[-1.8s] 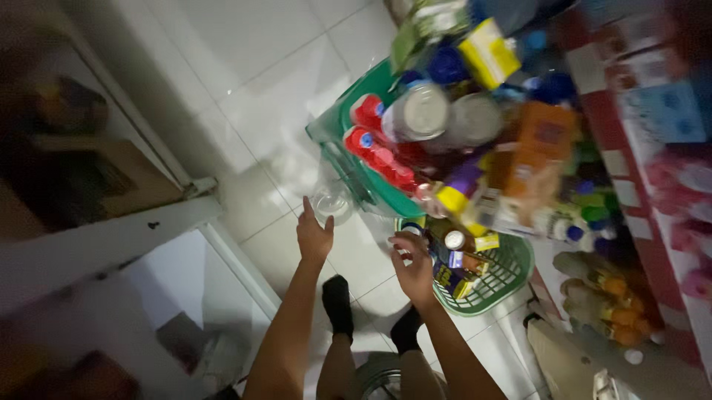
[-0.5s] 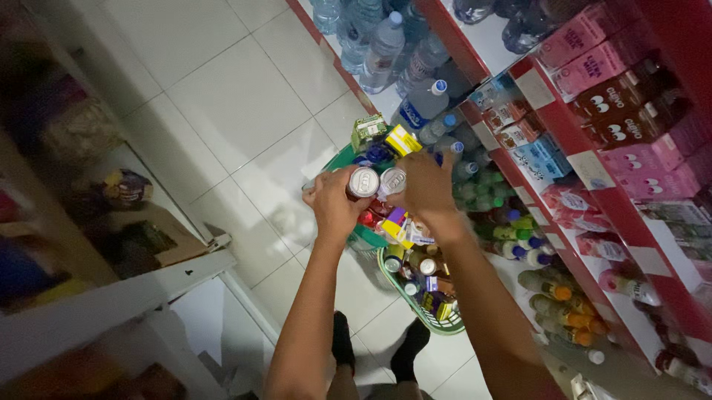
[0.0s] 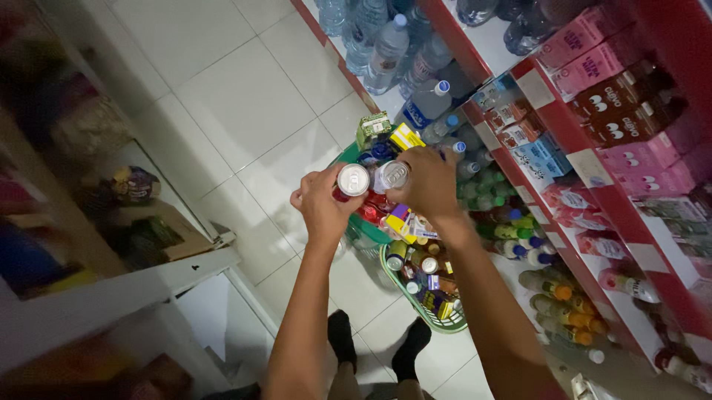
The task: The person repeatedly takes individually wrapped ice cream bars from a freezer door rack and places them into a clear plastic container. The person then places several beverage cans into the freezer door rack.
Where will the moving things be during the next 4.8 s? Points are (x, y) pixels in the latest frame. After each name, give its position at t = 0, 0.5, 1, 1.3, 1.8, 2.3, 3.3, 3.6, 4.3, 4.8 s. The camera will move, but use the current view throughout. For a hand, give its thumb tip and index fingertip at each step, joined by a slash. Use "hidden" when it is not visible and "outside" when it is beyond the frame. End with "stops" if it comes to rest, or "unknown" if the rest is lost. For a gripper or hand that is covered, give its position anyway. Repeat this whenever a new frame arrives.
white Nestle Bear Brand can: (352, 182) (419, 240) outside outside outside outside outside outside outside outside
white Nestle Bear Brand can: (390, 177) (489, 223) outside outside outside outside outside outside outside outside
left hand: (365, 198)/(348, 168) (460, 276)/(442, 232) outside outside outside outside outside outside outside outside
right hand: (389, 193)/(398, 165) (518, 256)/(551, 215) outside outside outside outside outside outside outside outside

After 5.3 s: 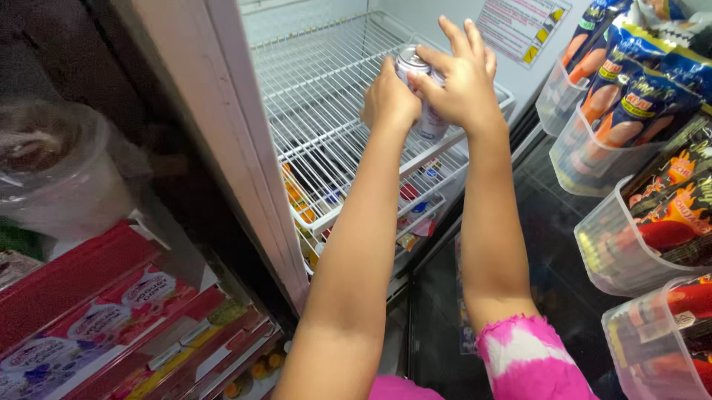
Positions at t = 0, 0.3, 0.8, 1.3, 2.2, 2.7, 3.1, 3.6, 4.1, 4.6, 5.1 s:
white Nestle Bear Brand can: (434, 117) (434, 117) (434, 117) (434, 117) (442, 100) (395, 71) (364, 43) (353, 32) (351, 30) (306, 42) hidden
white Nestle Bear Brand can: (409, 71) (409, 81) (411, 75) (412, 75) (407, 84) (369, 58) (343, 33) (336, 17) (331, 13) hidden hidden
left hand: (418, 88)/(387, 55) (420, 96)/(393, 67) (415, 94)/(392, 64) (419, 99)/(391, 65) (424, 157)/(412, 147) (402, 150)/(386, 133) (392, 151)/(372, 117) (378, 149)/(360, 115) (376, 147)/(357, 115) (334, 266)/(322, 242) outside
right hand: (413, 79)/(421, 50) (415, 80)/(410, 61) (401, 70)/(422, 53) (434, 18)/(437, 38) (425, 115)/(458, 90) (382, 91)/(401, 60) (354, 63)/(372, 30) (344, 53)/(359, 24) (345, 47)/(366, 14) (366, 98)/(386, 91) (150, 389)/(141, 375)

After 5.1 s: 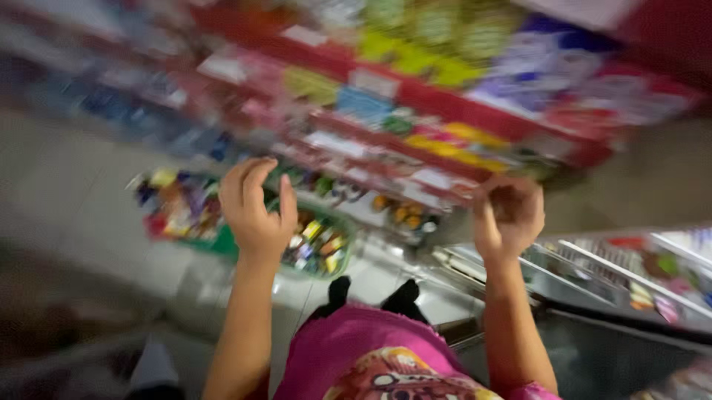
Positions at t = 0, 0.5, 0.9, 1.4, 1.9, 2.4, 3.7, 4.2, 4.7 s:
orange-topped drink can: hidden (283, 216) (283, 216) (283, 216) (283, 216) (283, 216) (224, 242) (198, 259) (187, 260)
blue-topped Cap Kaki Tiga can: hidden (261, 222) (261, 222) (261, 222) (261, 222) (261, 222) (261, 222) (261, 222) (248, 242)
left hand: (283, 177)/(270, 164) (101, 303)/(69, 299) (81, 300)/(98, 311) (79, 227)/(77, 226) (83, 227)/(83, 212) (147, 241)/(143, 243) (216, 256)/(207, 231) (209, 259)/(202, 246) (198, 261)/(193, 246)
right hand: (480, 190)/(501, 180) (297, 200)/(300, 181) (269, 184)/(279, 202) (203, 163)/(216, 176) (196, 164)/(204, 174) (235, 204)/(227, 201) (219, 251)/(224, 235) (243, 238)/(235, 224) (243, 249)/(242, 232)

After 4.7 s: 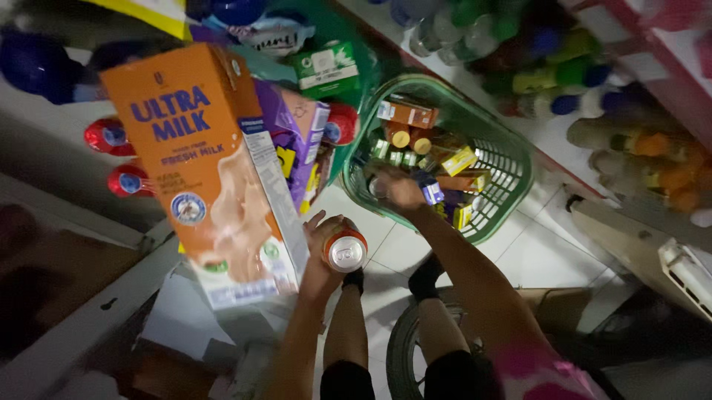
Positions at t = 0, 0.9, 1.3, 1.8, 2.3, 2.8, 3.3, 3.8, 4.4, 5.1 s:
orange-topped drink can: (344, 250) outside hidden hidden hidden hidden hidden hidden hidden hidden
blue-topped Cap Kaki Tiga can: (378, 184) outside hidden hidden hidden hidden hidden hidden hidden hidden
right hand: (380, 199)/(375, 170) outside unknown

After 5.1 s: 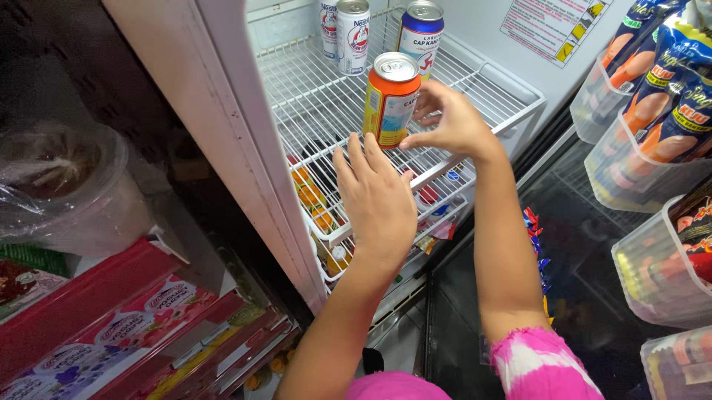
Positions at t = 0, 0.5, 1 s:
orange-topped drink can: (390, 100) (389, 100) (418, 81)
right hand: (402, 147)/(407, 89) (376, 140)/(384, 72) (394, 125)/(423, 66)

